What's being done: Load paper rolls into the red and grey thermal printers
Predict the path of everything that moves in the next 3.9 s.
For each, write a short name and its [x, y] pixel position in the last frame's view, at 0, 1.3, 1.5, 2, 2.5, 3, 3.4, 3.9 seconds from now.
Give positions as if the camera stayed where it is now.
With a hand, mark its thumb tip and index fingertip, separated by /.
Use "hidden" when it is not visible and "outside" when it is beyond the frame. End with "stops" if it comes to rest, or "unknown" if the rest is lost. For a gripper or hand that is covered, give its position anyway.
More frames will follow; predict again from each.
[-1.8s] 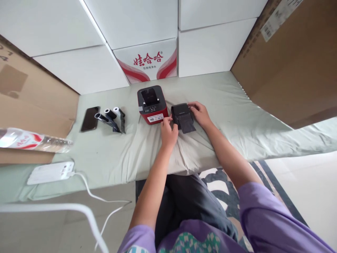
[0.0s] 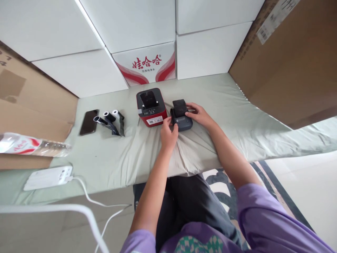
small grey thermal printer: [182, 119] [181, 117] [181, 118] [181, 118] [182, 118] [181, 112] stops
left hand: [175, 124]/[172, 118] [179, 123]/[174, 119] [178, 123]/[174, 119] [176, 122]/[173, 119] [174, 121]/[174, 116] [176, 100]/[176, 93] [179, 110]/[180, 112] [178, 110]/[180, 108]
right hand: [185, 114]/[183, 106] [177, 122]/[188, 99] [178, 120]/[187, 99] [185, 116]/[182, 103] [188, 114]/[185, 114] [189, 112]/[186, 115] [196, 106]/[191, 106] [195, 108]/[190, 106]

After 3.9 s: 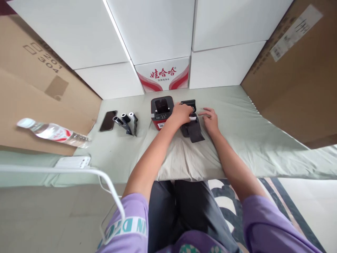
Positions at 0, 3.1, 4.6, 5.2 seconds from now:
black paper roll with white end: [126, 118] hidden [192, 114] [193, 116]
white paper roll with long black tail: [192, 117] hidden [112, 125] [112, 125]
left hand: [187, 117]/[190, 116] [126, 116]/[124, 111] [187, 118]/[192, 112] [189, 118]/[193, 115]
right hand: [204, 117]/[199, 115] [195, 116]/[195, 109] [195, 117]/[192, 112] [195, 119]/[192, 114]

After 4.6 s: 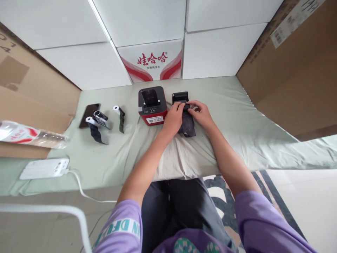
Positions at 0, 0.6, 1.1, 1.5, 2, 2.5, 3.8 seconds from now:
black paper roll with white end: [185, 108] [186, 110] [184, 111] [182, 114] hidden hidden hidden
left hand: [180, 111]/[186, 104] [182, 112]/[186, 108] [188, 116]/[187, 110] [222, 173]/[220, 169] [218, 180]/[215, 177] stops
right hand: [188, 110]/[185, 104] [189, 113]/[185, 107] [187, 106]/[189, 97] [191, 101]/[186, 98] [184, 113]/[181, 105] [185, 110]/[184, 101] [177, 127]/[189, 108]

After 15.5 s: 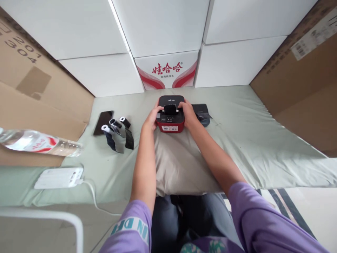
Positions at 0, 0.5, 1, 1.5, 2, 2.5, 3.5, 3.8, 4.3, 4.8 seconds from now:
red and black thermal printer: [171, 115] [176, 135] stops
white paper roll with dark tail: [168, 112] [168, 112] [168, 112] [168, 112] [168, 112] [176, 134] [137, 120] [140, 124] stops
black paper roll with wide glossy tail: [125, 122] [125, 122] [125, 122] [125, 122] [125, 122] [125, 122] [125, 122] [125, 123] [87, 102] [172, 133]
left hand: [164, 106]/[164, 96] [167, 129]/[164, 115] [160, 142]/[156, 123] [161, 142]/[158, 124] [161, 142]/[162, 128] [176, 135]/[174, 134] [140, 121]/[137, 116] [130, 116]/[126, 110] [102, 114]/[99, 106] [174, 135]/[175, 129]
right hand: [179, 105]/[179, 100] [185, 126]/[181, 117] [190, 122]/[186, 115] [191, 120]/[184, 116] [191, 120]/[184, 114] [191, 119]/[184, 114] [188, 120]/[184, 115] stops

